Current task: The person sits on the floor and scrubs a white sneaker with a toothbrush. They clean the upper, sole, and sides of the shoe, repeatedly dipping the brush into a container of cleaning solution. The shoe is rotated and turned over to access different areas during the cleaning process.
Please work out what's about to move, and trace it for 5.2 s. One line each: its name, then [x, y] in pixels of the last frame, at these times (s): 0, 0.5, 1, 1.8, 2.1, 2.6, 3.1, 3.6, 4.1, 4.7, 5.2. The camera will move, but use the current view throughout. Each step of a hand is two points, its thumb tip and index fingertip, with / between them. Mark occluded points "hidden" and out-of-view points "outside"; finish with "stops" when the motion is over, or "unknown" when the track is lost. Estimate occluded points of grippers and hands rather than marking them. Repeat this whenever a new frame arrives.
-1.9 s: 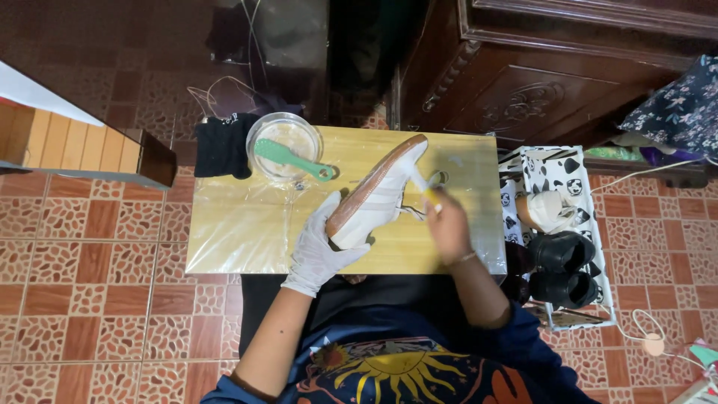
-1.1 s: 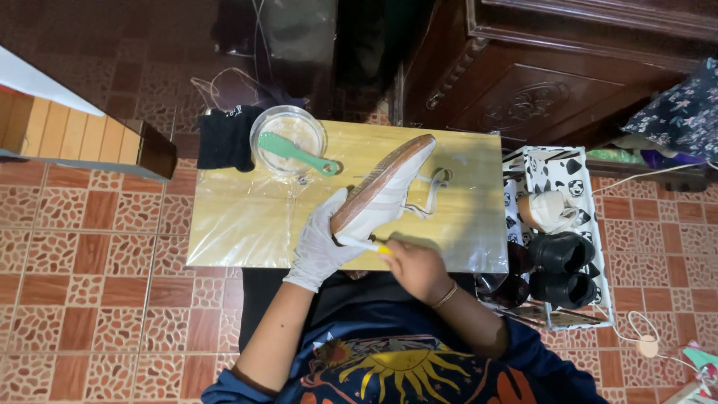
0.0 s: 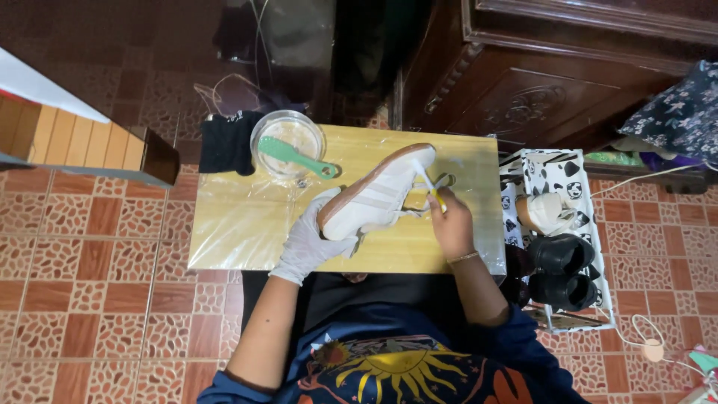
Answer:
yellow and white toothbrush: [432, 189] [443, 171] [324, 135] [411, 214] [392, 225] [386, 236] [427, 203] [441, 185] [441, 179] [418, 145] [324, 138]
left hand: [358, 247]/[338, 200] [356, 243]/[337, 200] [353, 236]/[335, 192] [350, 231]/[330, 197] [351, 231]/[329, 197] [349, 227]/[328, 196] [350, 228]/[330, 198] [346, 228]/[329, 200] [345, 230]/[328, 201] [348, 233]/[328, 200] [335, 223]/[320, 188]
right hand: [430, 204]/[432, 193] [444, 183]/[446, 180] [342, 139]/[333, 127] [418, 227]/[411, 210] [410, 234]/[402, 214] [399, 247]/[393, 227] [423, 218]/[425, 199] [438, 200]/[442, 178] [438, 198]/[440, 176] [421, 169]/[421, 147] [345, 144]/[331, 132]

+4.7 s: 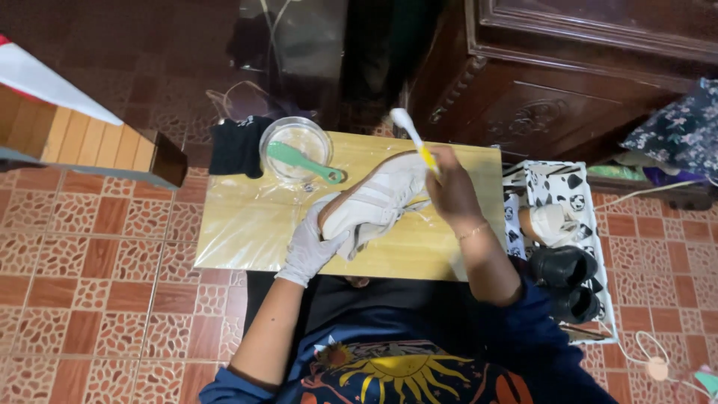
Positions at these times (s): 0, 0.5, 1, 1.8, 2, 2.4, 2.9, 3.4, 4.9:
yellow and white toothbrush: [423, 150] [331, 141] [451, 205] [442, 210] [448, 209] [426, 218] [425, 208] [446, 197] [341, 148]
left hand: [352, 235]/[334, 202] [340, 225]/[326, 190] [335, 218]/[340, 198] [338, 221]/[342, 202] [338, 221]/[342, 201] [337, 220]/[342, 199] [338, 221]/[343, 199] [336, 219]/[343, 198] [355, 235]/[328, 176]
right hand: [425, 173]/[425, 152] [351, 148]/[338, 136] [449, 223]/[448, 201] [447, 228]/[446, 206] [447, 226]/[446, 202] [435, 232]/[432, 210] [425, 224]/[420, 200] [440, 217]/[438, 194] [361, 155]/[350, 142]

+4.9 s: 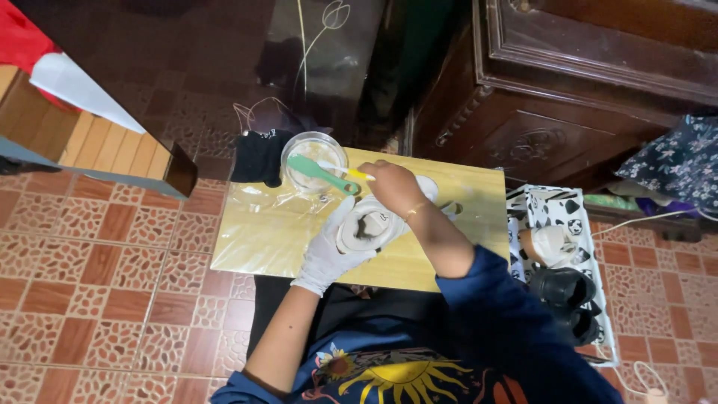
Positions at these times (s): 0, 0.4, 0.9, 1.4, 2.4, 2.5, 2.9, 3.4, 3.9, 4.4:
white sneaker with brown sole: [381, 218] [388, 224] [395, 229] [393, 230] [397, 227] [398, 228] [397, 227] [381, 217] stops
yellow and white toothbrush: [352, 173] [465, 220] [448, 250] [455, 243] [456, 226] [454, 219] [465, 226] [454, 242] [438, 240] [463, 230]
left hand: [366, 256]/[342, 198] [369, 250]/[347, 205] [369, 262]/[360, 216] [369, 258]/[365, 223] [371, 259]/[365, 219] [371, 260]/[364, 218] [363, 261]/[349, 208] [339, 234]/[337, 224] stops
right hand: [372, 180]/[361, 168] [468, 236]/[467, 217] [460, 268]/[455, 253] [460, 260]/[454, 244] [459, 240]/[451, 230] [462, 236]/[454, 216] [466, 242]/[461, 225] [456, 261]/[452, 239] [447, 254]/[444, 233] [460, 249]/[459, 230]

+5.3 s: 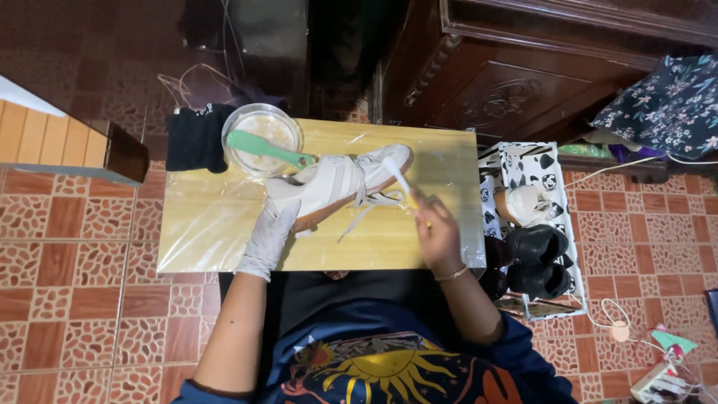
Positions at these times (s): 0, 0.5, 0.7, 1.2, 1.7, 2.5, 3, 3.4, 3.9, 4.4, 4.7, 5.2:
white sneaker with brown sole: [339, 184] [340, 181] [346, 183] [342, 200] [340, 201] [351, 192] [352, 194] [352, 194] [353, 196] [350, 193] [347, 193] [344, 197]
yellow and white toothbrush: [409, 194] [377, 211] [416, 186] [340, 160] [320, 138] [362, 236] [388, 226] [397, 214] [392, 200] [377, 214] [368, 200] [362, 167]
left hand: [300, 201]/[299, 189] [299, 204]/[302, 194] [302, 209]/[302, 199] [319, 237]/[301, 181] [315, 234]/[309, 180] [318, 224]/[325, 203] [315, 220]/[318, 201] [314, 224]/[313, 206] [313, 226]/[309, 209] [312, 224]/[309, 207] [312, 222]/[314, 200] [317, 232]/[310, 191]
right hand: [412, 211]/[407, 190] [390, 226]/[381, 207] [416, 209]/[410, 193] [362, 177]/[348, 155] [338, 161]/[329, 137] [377, 253]/[365, 238] [399, 246]/[390, 227] [404, 237]/[397, 217] [395, 225]/[386, 208] [377, 228]/[367, 211] [378, 220]/[367, 202] [376, 189]/[365, 165]

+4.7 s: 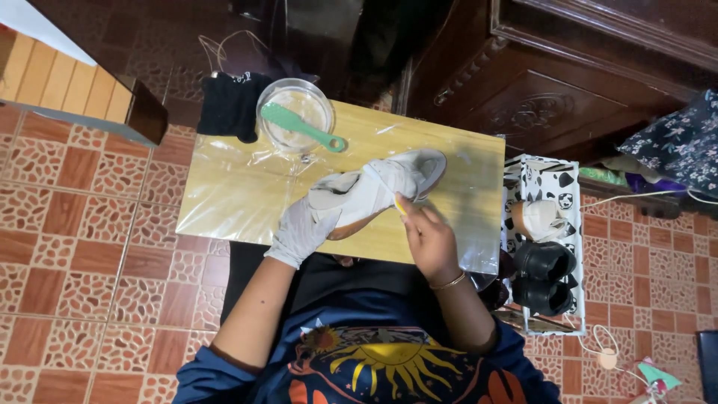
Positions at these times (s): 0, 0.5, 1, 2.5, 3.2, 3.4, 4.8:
white sneaker with brown sole: [376, 189] [372, 192] [367, 197] [389, 171] [390, 166] stops
yellow and white toothbrush: [396, 199] [395, 164] [317, 108] [404, 197] [399, 214] [396, 217] [394, 199]
left hand: [337, 213]/[341, 192] [341, 224]/[338, 182] [343, 236]/[339, 182] [353, 178]/[344, 187] [350, 184]/[348, 194] [352, 183]/[346, 191] [341, 178]/[341, 188]
right hand: [403, 220]/[395, 200] [405, 188]/[398, 163] [333, 119]/[318, 108] [394, 198]/[407, 204] [390, 219]/[403, 215] [393, 217]/[404, 214] [389, 195]/[408, 201]

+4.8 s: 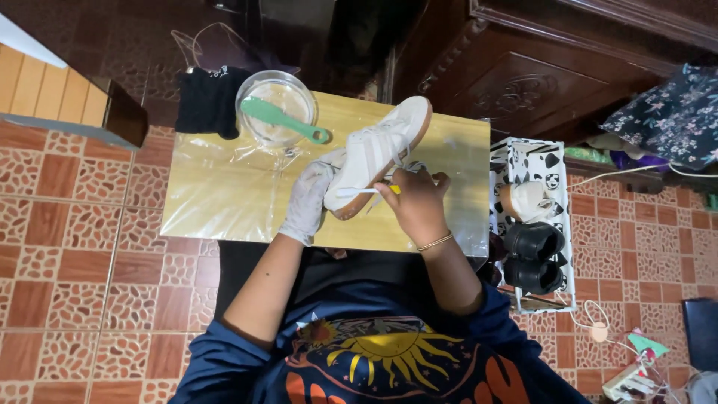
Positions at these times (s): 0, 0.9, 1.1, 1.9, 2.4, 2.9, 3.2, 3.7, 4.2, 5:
white sneaker with brown sole: [375, 153] [374, 158] [378, 158] [371, 150] [375, 152] [390, 173] [388, 174] [372, 161] [353, 167] [361, 169]
yellow and white toothbrush: [384, 190] [395, 183] [391, 196] [367, 187] [376, 192] [431, 183] [434, 188] [380, 212] [312, 86] [367, 235]
left hand: [330, 170]/[330, 181] [332, 172]/[333, 183] [337, 168]/[338, 178] [331, 169]/[334, 177] [334, 168]/[335, 177] [376, 222]/[357, 170] [369, 209]/[364, 174] [347, 204]/[354, 187] [341, 204]/[348, 172] [338, 207]/[331, 160]
right hand: [378, 185]/[398, 191] [383, 193]/[405, 176] [383, 199]/[404, 180] [360, 197]/[380, 164] [369, 190]/[391, 173] [427, 184]/[435, 191] [434, 197]/[429, 203] [386, 226]/[384, 213] [332, 104]/[327, 89] [384, 245]/[380, 226]

